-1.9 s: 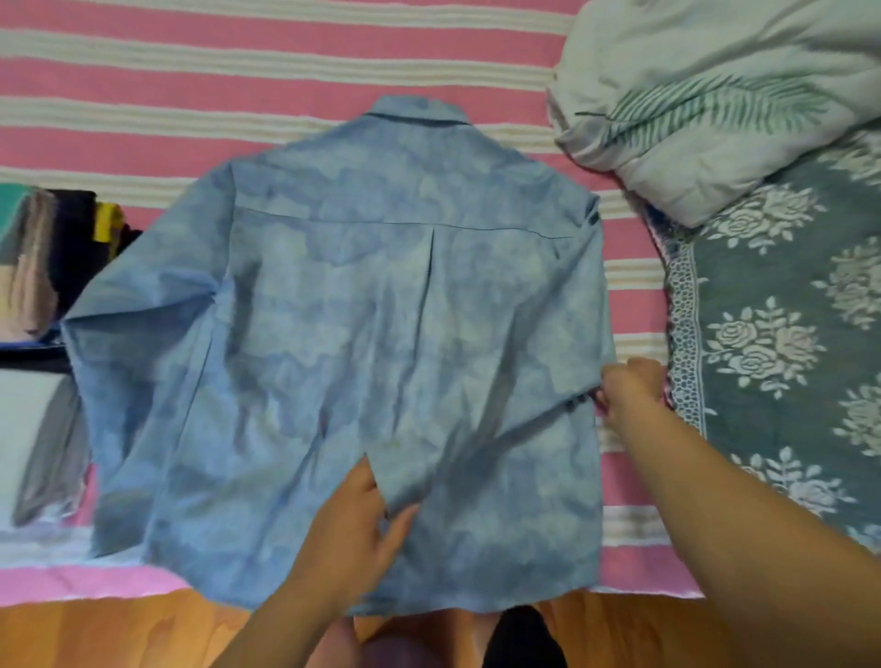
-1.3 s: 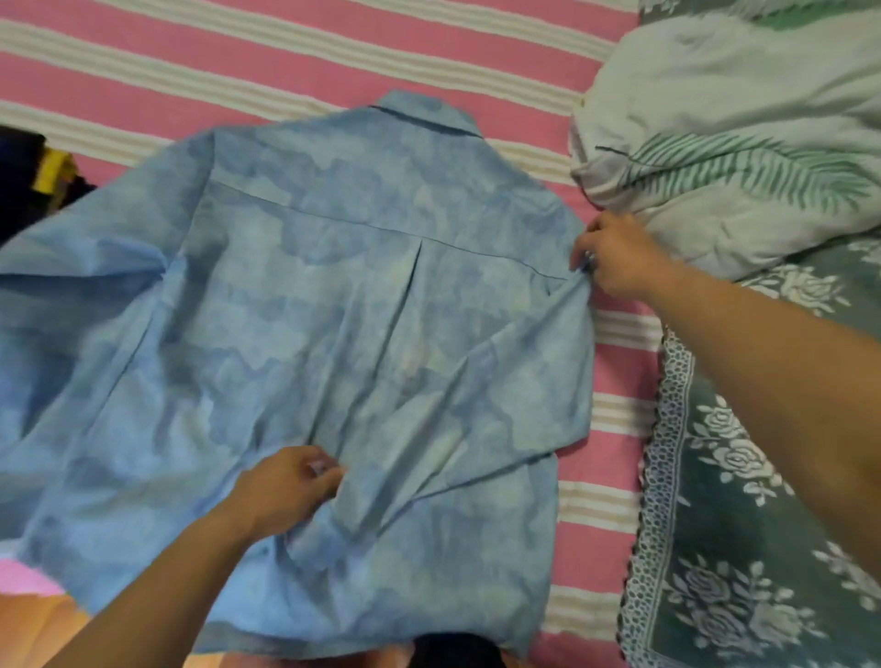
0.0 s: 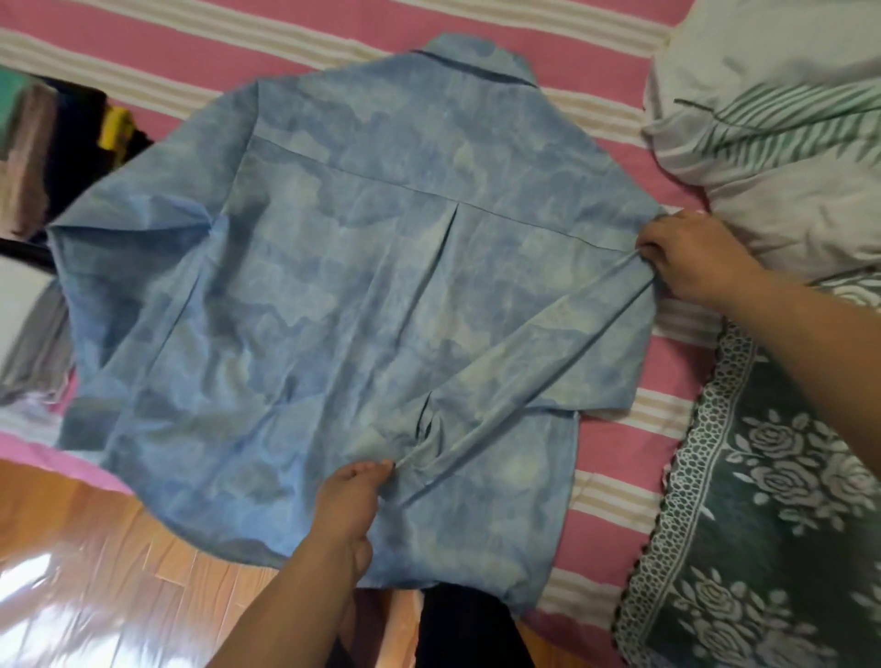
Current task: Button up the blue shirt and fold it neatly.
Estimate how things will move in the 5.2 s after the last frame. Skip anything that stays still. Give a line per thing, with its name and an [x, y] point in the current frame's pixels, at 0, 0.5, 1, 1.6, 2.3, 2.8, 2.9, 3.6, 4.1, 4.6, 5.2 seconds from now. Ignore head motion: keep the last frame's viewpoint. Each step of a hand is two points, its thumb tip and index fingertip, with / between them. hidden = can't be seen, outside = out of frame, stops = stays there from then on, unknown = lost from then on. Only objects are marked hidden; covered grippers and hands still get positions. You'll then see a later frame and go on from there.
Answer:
light blue tie-dye shirt: [385, 324] [391, 327] [398, 325] [391, 322] [439, 325] [459, 339] [425, 343] [386, 313] [275, 337] outside [382, 341]
left hand: [390, 462]/[388, 470] [255, 318]/[232, 310] [263, 245]/[258, 215] [224, 277]/[214, 246] [622, 223]/[593, 215] [646, 216]/[643, 187] [595, 263]/[619, 216] [277, 350]/[276, 306] [88, 404]/[89, 402] outside [273, 308]/[289, 236]
right hand: [649, 249]/[649, 249] [643, 214]/[652, 224] [632, 213]/[647, 230] [589, 350]/[589, 287] [576, 377]/[594, 356] [609, 382]/[615, 382] [593, 385]/[621, 356] [355, 342]/[369, 301] [167, 217]/[152, 174] [242, 231]/[235, 154] [551, 343]/[541, 357]

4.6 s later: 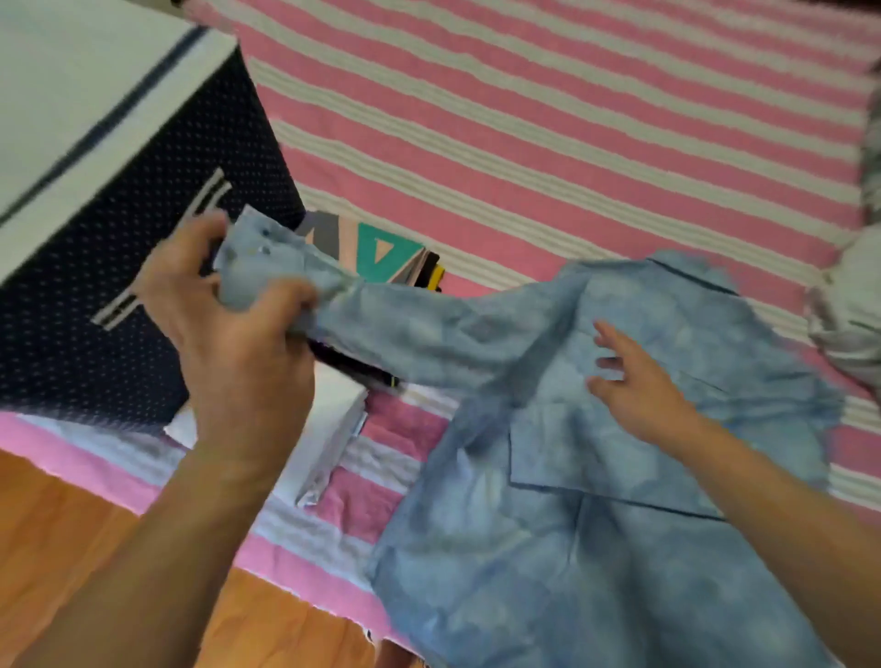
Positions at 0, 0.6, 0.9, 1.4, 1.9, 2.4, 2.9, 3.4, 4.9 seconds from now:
light blue tie-dye shirt: [613, 468] [660, 484] [636, 473] [617, 458] [621, 459] [644, 478] [816, 538] outside outside
left hand: [273, 308]/[300, 301] [567, 441]/[600, 384] [526, 385]/[529, 364] [590, 311]/[597, 312] [580, 296]/[588, 273] [583, 454]/[591, 443] [754, 376]/[761, 391] [732, 274]/[715, 282] outside
right hand: [588, 380]/[594, 324] outside/[832, 520] [794, 481]/[787, 491] [771, 461]/[821, 481] [754, 543]/[754, 557] [791, 539]/[784, 525] [770, 456]/[746, 397] [834, 283]/[829, 247] outside

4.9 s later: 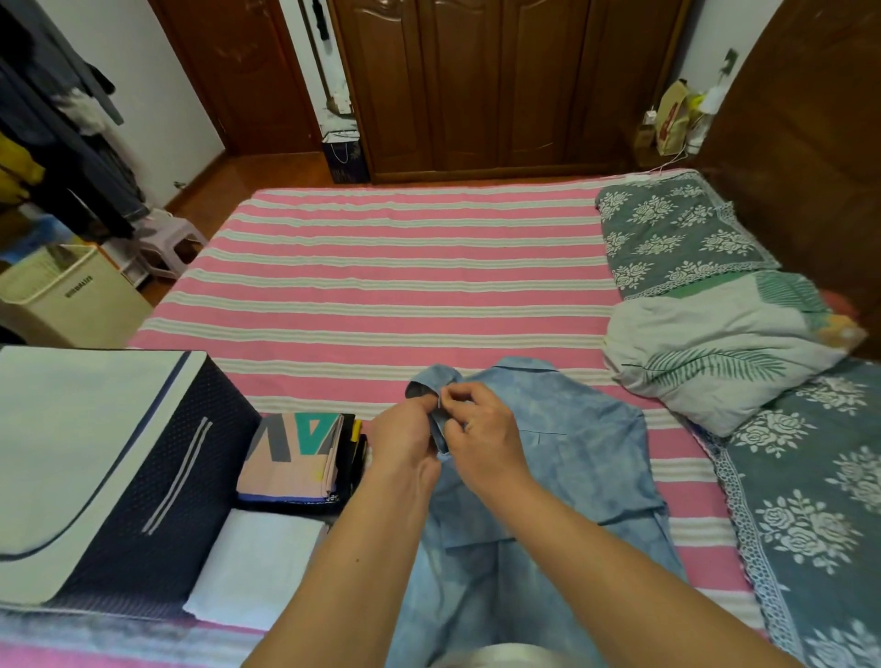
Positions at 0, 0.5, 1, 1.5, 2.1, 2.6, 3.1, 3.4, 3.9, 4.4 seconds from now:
light blue tie-dye shirt: [544, 503] [534, 508] [529, 535] [521, 505] [518, 505] [506, 503] [483, 491] [500, 521] [509, 529] [505, 531]
left hand: [441, 405]/[443, 402] [501, 467]/[513, 461] [454, 430]/[452, 415] [444, 422]/[436, 403] [420, 451]/[409, 437] [390, 474]/[391, 478] [388, 477]/[378, 475] [378, 607]/[364, 611] [347, 645]/[346, 666] [356, 646]/[344, 654]
right hand: [455, 415]/[438, 394] [562, 442]/[561, 430] [616, 536]/[630, 557] [536, 497]/[547, 470] [543, 480]/[546, 467] [487, 431]/[492, 416] [406, 394]/[405, 390] [402, 463]/[405, 438] [391, 465]/[397, 441] [401, 423]/[410, 418]

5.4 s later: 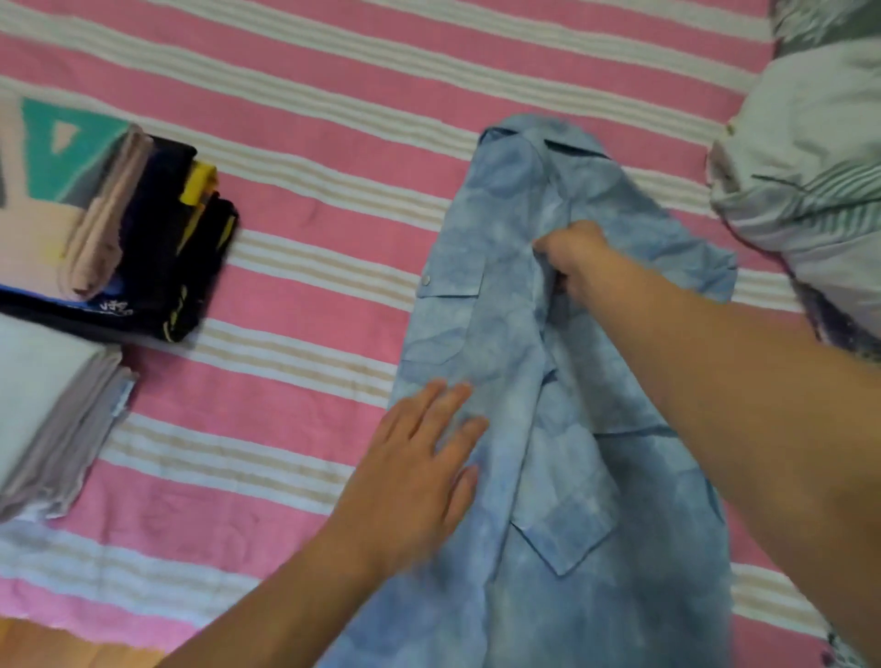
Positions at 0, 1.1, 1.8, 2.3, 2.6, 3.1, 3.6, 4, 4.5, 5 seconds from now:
light blue tie-dye shirt: [551, 427] [555, 397] [555, 397] [555, 397] [555, 397] [524, 400] [524, 367] [536, 447] [480, 424] [466, 420]
left hand: [472, 467]/[475, 426] [451, 396]/[443, 349] outside/[450, 613] [443, 506]/[471, 474] [557, 406]/[574, 370] [718, 319]/[726, 319] [688, 333]/[744, 348] [702, 279]/[718, 283] [566, 244]/[569, 246] [554, 260]/[546, 231]
right hand: [525, 249]/[536, 237] [427, 228]/[439, 179] [479, 407]/[492, 354] [662, 534]/[701, 513] [696, 536]/[744, 515] [718, 476]/[717, 484] [694, 416]/[708, 432] outside outside/[495, 639] outside/[456, 631]

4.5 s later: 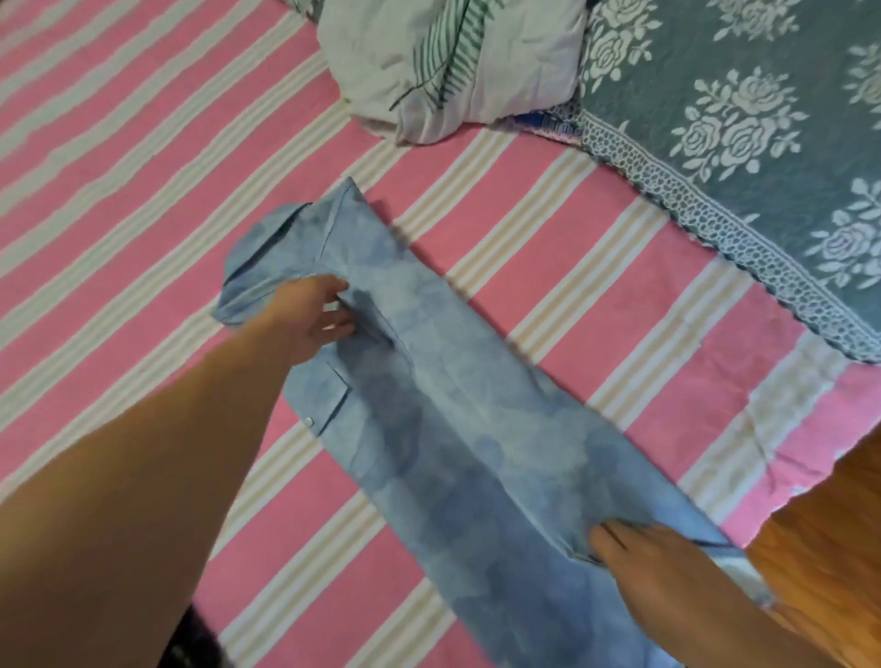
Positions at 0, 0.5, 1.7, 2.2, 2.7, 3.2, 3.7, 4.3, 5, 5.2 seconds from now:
light blue tie-dye shirt: [461, 434] [449, 446] [437, 421] [461, 439] [490, 484] [479, 480] [484, 477] [491, 485] [457, 464] [463, 471]
left hand: [346, 288]/[349, 287] [351, 307]/[326, 297] [412, 284]/[392, 253] outside/[516, 656] outside outside outside outside/[570, 649] [414, 565]/[444, 543] [464, 633]/[487, 620]
right hand: [658, 597]/[612, 555] [613, 615]/[594, 580] [501, 447]/[484, 397] [788, 614]/[723, 573] [774, 619]/[795, 625] [777, 628]/[759, 632] [742, 602]/[751, 625] [715, 565]/[635, 576] [535, 417]/[524, 445] [597, 464]/[589, 457]

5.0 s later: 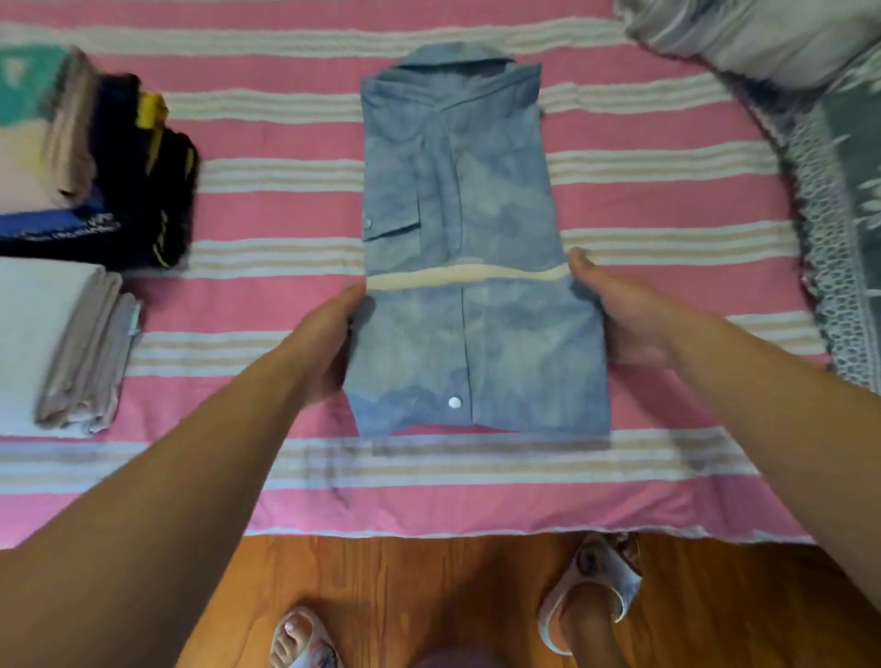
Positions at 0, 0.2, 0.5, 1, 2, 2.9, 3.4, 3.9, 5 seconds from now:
light blue tie-dye shirt: [468, 255] [468, 262] [462, 287] [464, 306] [464, 309] [467, 326] [457, 284] [468, 355] [470, 345]
left hand: [377, 284]/[406, 301] [369, 357]/[389, 373] [361, 423]/[367, 461] [387, 383]/[350, 341] [380, 439]/[364, 427] [393, 478]/[428, 430] [390, 365]/[406, 384] [384, 477]/[395, 430] [353, 535]/[409, 507]
right hand: [564, 257]/[528, 290] [572, 343]/[567, 345] [587, 399]/[582, 420] [582, 342]/[580, 340] [573, 362]/[580, 341] [586, 410]/[549, 378] [545, 368]/[550, 345] [572, 466]/[564, 411] [627, 520]/[558, 469]

